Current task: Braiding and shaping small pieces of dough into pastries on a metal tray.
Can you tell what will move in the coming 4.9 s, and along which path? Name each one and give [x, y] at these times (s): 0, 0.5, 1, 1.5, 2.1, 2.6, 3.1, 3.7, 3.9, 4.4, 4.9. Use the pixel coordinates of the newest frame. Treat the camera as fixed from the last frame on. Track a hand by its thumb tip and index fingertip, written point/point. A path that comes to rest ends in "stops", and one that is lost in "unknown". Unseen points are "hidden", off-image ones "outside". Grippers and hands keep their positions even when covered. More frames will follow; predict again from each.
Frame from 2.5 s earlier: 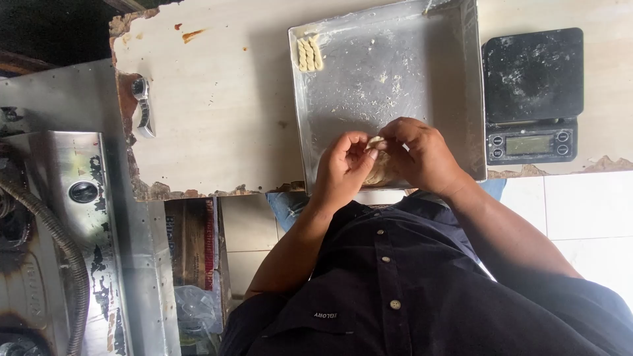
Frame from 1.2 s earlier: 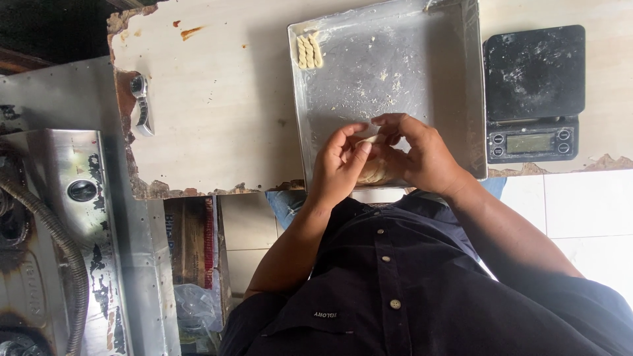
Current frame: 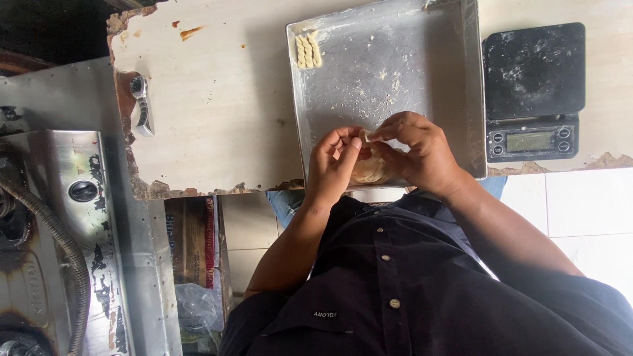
left hand: [357, 138]/[361, 129] [362, 139]/[364, 130] [360, 140]/[359, 133] [361, 140]/[364, 131] [367, 146]/[363, 124] [366, 145]/[364, 135] [366, 145]/[362, 136] [374, 148]/[365, 135] [367, 148]/[364, 139] [369, 147]/[363, 134] [374, 149]/[371, 135]
right hand: [373, 145]/[374, 139] [377, 147]/[378, 138] [374, 148]/[376, 142] [371, 143]/[377, 137] [379, 131]/[372, 126] [373, 136]/[374, 130] [375, 141]/[377, 137] [381, 139]/[383, 137] [378, 133]/[378, 129] [377, 143]/[380, 136] [380, 143]/[382, 143]

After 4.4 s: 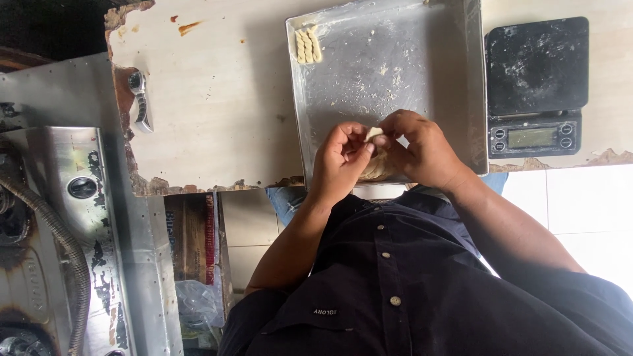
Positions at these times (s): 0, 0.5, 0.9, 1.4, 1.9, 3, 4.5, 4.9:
right hand: [377, 140]/[380, 133] [380, 140]/[381, 140] [380, 140]/[378, 129] [374, 142]/[375, 128] [375, 150]/[381, 106] [381, 136]/[379, 122] [377, 138]/[381, 125] [373, 146]/[377, 131]

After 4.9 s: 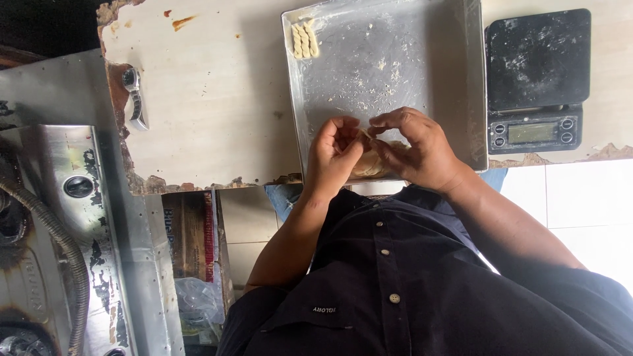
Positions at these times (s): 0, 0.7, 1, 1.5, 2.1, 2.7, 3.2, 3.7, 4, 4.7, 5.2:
right hand: [372, 143]/[376, 127] [374, 134]/[375, 121] [376, 133]/[378, 130] [374, 131]/[376, 130] [376, 134]/[377, 128] [378, 135]/[382, 130] [373, 132]/[373, 128] [376, 129]/[374, 121] [376, 135]/[377, 132] [371, 145]/[380, 102] [373, 142]/[380, 98]

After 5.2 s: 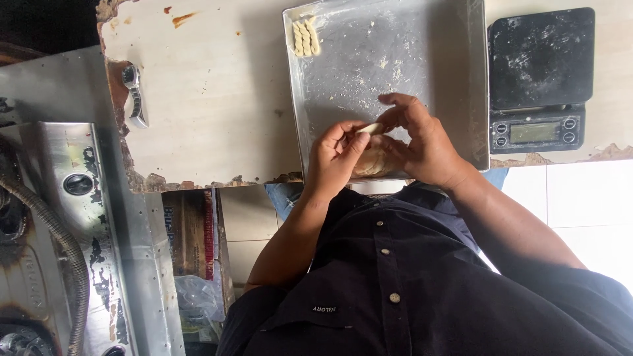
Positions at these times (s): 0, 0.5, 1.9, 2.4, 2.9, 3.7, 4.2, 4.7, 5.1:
right hand: [375, 141]/[382, 97] [379, 137]/[385, 102] [370, 135]/[373, 116] [379, 135]/[381, 133] [377, 138]/[381, 128] [379, 138]/[377, 127] [375, 132]/[379, 128] [374, 134]/[376, 121] [370, 140]/[379, 126]

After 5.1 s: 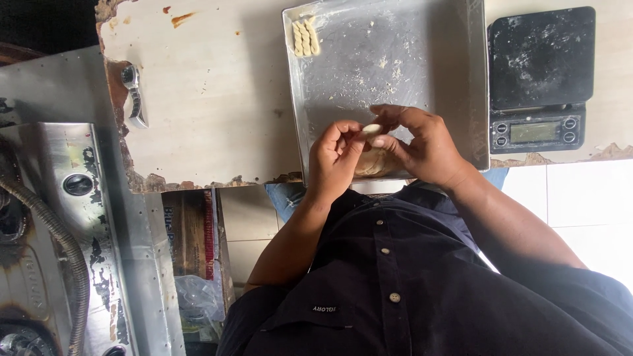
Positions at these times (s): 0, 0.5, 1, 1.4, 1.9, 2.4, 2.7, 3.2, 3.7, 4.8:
right hand: [369, 140]/[378, 126] [371, 134]/[377, 127] [377, 134]/[379, 126] [378, 134]/[379, 129] [380, 134]/[380, 128] [379, 136]/[379, 128] [376, 136]/[378, 114] [377, 136]/[380, 110] [380, 132]/[380, 102] [376, 138]/[376, 131]

